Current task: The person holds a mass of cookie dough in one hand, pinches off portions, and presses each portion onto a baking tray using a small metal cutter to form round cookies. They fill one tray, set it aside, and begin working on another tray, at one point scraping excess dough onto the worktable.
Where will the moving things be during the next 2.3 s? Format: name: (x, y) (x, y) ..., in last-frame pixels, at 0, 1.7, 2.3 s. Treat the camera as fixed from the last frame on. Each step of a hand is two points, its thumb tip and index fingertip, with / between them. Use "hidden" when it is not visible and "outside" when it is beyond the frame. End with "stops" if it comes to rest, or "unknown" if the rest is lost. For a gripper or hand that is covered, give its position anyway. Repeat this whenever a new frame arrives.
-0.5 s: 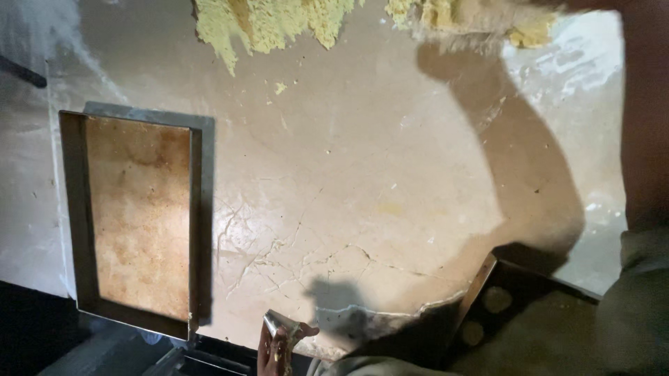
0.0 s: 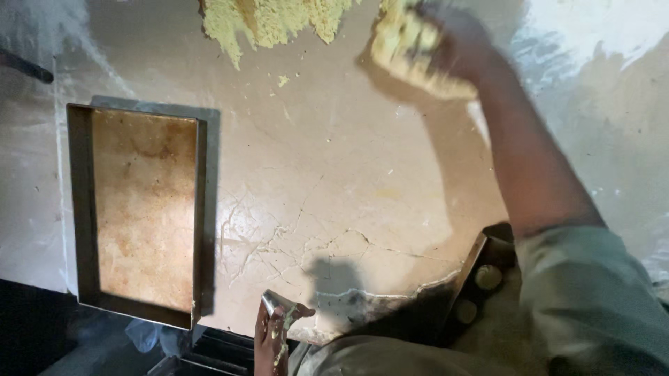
small conical metal cutter: (277, 305) (247, 320) (222, 325)
left hand: (278, 306)/(284, 298) (245, 323)/(261, 315) (222, 333)/(239, 317)

